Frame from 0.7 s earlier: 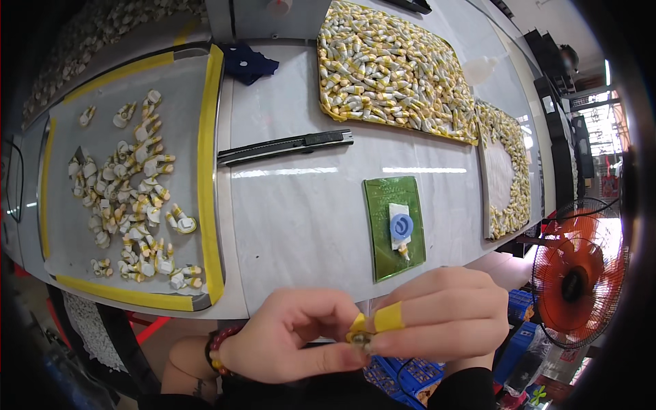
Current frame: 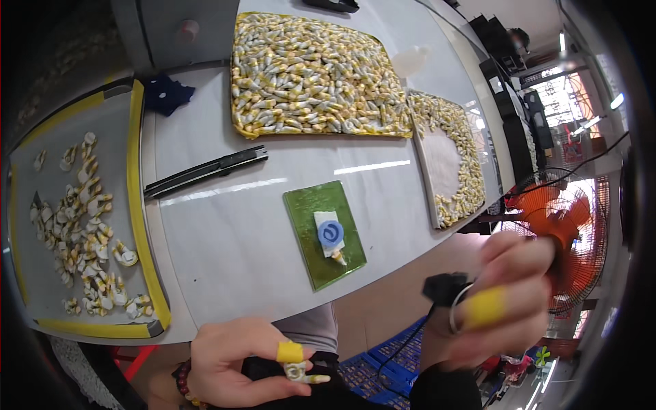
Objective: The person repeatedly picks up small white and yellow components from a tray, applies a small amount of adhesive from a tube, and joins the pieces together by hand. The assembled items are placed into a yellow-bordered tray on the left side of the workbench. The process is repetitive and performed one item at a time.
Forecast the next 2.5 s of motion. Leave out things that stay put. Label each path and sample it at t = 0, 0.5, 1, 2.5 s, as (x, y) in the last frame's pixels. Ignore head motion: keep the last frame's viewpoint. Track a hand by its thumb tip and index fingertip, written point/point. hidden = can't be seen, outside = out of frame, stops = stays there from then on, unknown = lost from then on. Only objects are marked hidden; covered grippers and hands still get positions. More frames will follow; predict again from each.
white and yellow figurine body: (299, 373) (288, 370) (281, 365) (270, 374)
left hand: (305, 383)/(300, 352) (294, 383)/(291, 350) (286, 379)/(283, 347) (279, 400)/(270, 353)
right hand: (467, 317)/(471, 316) (457, 146)/(459, 139) (457, 154)/(462, 150) (361, 250)/(353, 247)

